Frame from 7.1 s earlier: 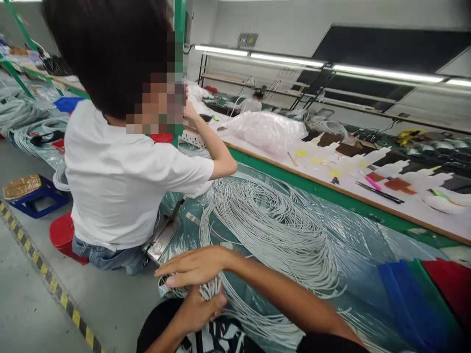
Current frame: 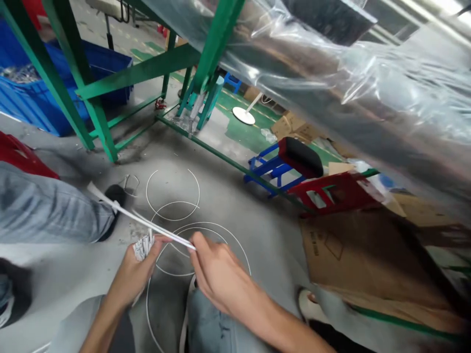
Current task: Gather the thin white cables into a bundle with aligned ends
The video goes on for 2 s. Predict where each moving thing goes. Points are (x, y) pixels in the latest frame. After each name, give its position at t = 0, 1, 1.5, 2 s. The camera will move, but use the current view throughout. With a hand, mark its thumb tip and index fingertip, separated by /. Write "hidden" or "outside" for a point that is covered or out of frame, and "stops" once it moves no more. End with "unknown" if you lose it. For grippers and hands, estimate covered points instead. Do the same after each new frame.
bundle of thin white cables: (144, 247) (126, 245) (127, 244) (130, 250)
few loose white cable strands: (166, 233) (159, 216) (152, 240) (172, 206)
left hand: (164, 237)/(167, 245) (154, 224)/(154, 220) (154, 228)/(157, 234) (154, 232)/(162, 232)
right hand: (187, 250)/(193, 262) (154, 224)/(149, 235) (164, 260)/(162, 253) (158, 201)/(163, 219)

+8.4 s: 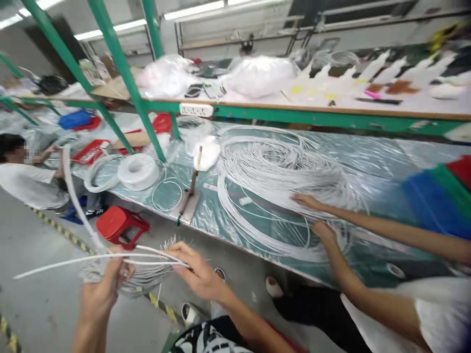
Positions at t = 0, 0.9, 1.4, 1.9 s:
bundle of thin white cables: (121, 277) (150, 218) hidden hidden
few loose white cable strands: (144, 256) (309, 125) hidden hidden
left hand: (128, 249)/(119, 263) (154, 166)/(149, 185) unknown
right hand: (169, 268)/(154, 261) (327, 171)/(312, 199) unknown

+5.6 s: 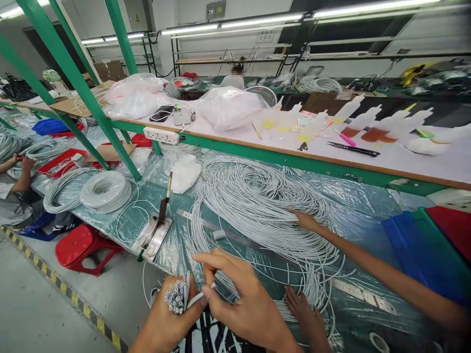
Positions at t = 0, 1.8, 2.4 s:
bundle of thin white cables: (177, 297) (172, 303) (170, 314)
left hand: (201, 292)/(186, 305) (198, 298)/(186, 305) (218, 321)/(183, 325)
right hand: (203, 283)/(184, 261) (203, 293)/(205, 302) (180, 305)/(172, 311)

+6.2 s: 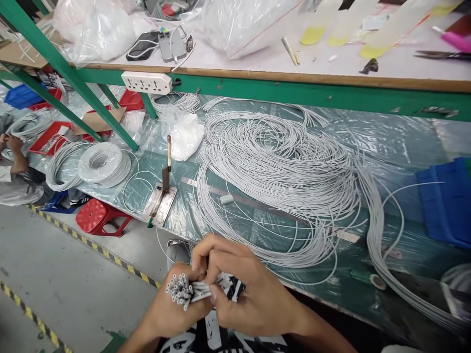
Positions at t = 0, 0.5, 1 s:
bundle of thin white cables: (183, 290) (184, 290) (191, 299)
right hand: (211, 291)/(218, 294) (203, 297)/(216, 288) (192, 316)/(190, 296)

